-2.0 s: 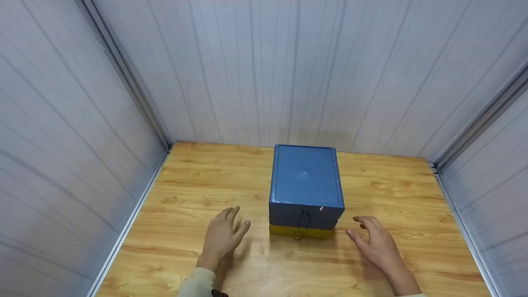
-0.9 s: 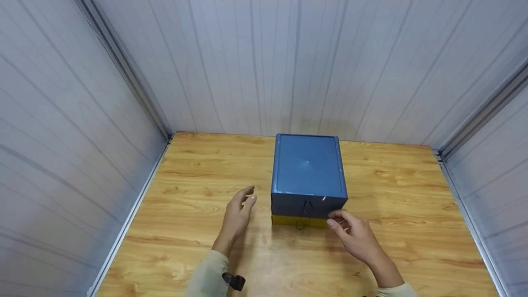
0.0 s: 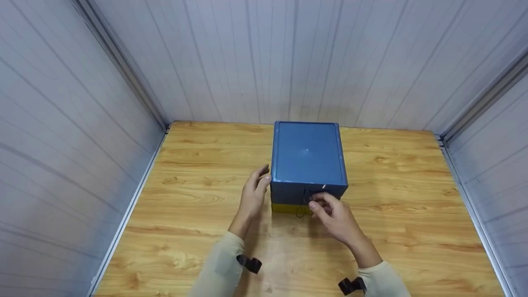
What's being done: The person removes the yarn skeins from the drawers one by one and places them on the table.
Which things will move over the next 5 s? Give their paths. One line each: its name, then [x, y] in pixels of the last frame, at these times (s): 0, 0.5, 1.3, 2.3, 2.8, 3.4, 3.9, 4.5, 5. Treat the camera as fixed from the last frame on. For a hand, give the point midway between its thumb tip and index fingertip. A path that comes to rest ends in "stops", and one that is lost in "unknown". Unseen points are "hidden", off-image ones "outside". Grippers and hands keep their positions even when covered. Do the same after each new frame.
blue upper drawer with cord pull: [308, 191] [308, 190] [309, 196] [310, 211] [310, 217] [311, 225] stops
right hand: [307, 201] [304, 199] [306, 207] [307, 226] [307, 236] [309, 249] [317, 251] [324, 234] [317, 219]

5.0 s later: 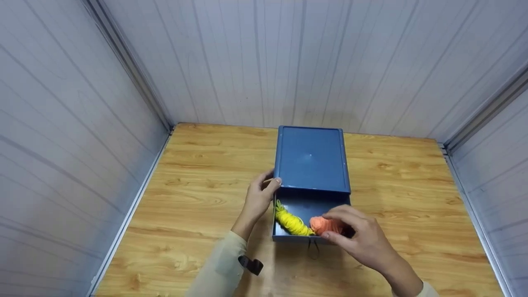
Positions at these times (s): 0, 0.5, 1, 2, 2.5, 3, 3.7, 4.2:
orange yarn skein: [328, 224] [328, 225] [326, 221] [331, 217] [344, 210] [365, 201] [369, 203] [366, 205]
right hand: [320, 225] [318, 222] [311, 220] [315, 213] [331, 207] [355, 195] [360, 194] [359, 199]

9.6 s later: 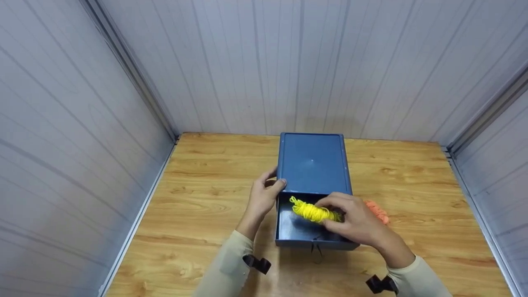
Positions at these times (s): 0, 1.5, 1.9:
yellow yarn skein: [314, 213] [376, 194] [384, 197]
right hand: [316, 214] [379, 194] [384, 196]

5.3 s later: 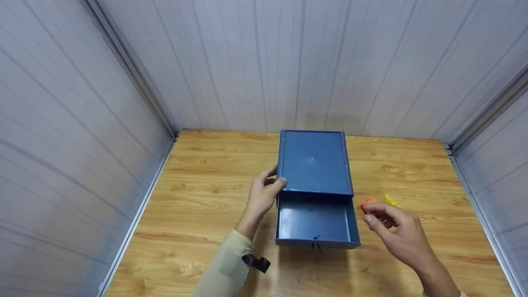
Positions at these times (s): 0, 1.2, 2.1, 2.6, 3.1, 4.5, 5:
blue upper drawer with cord pull: [318, 232] [318, 232] [318, 232] [317, 232] [317, 228] [315, 208] [315, 200]
right hand: [361, 211] [327, 258] [315, 265] [312, 262] [312, 256] [308, 224] [308, 213]

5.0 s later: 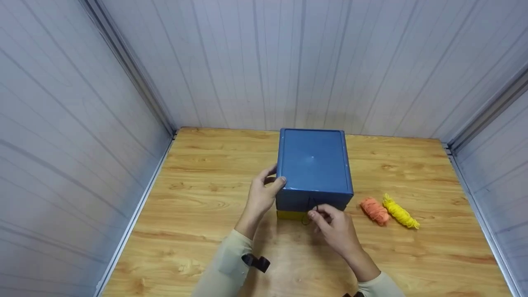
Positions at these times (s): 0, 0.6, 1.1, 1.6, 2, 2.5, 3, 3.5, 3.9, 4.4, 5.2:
blue lower drawer with cord pull: [309, 208] [309, 208] [309, 208] [310, 209] [311, 210] [311, 219] [311, 227] [313, 234] [312, 238] stops
right hand: [307, 212] [311, 213] [311, 219] [308, 219] [306, 224] [309, 233] [309, 246] [311, 257] [309, 264] [309, 267] [313, 256]

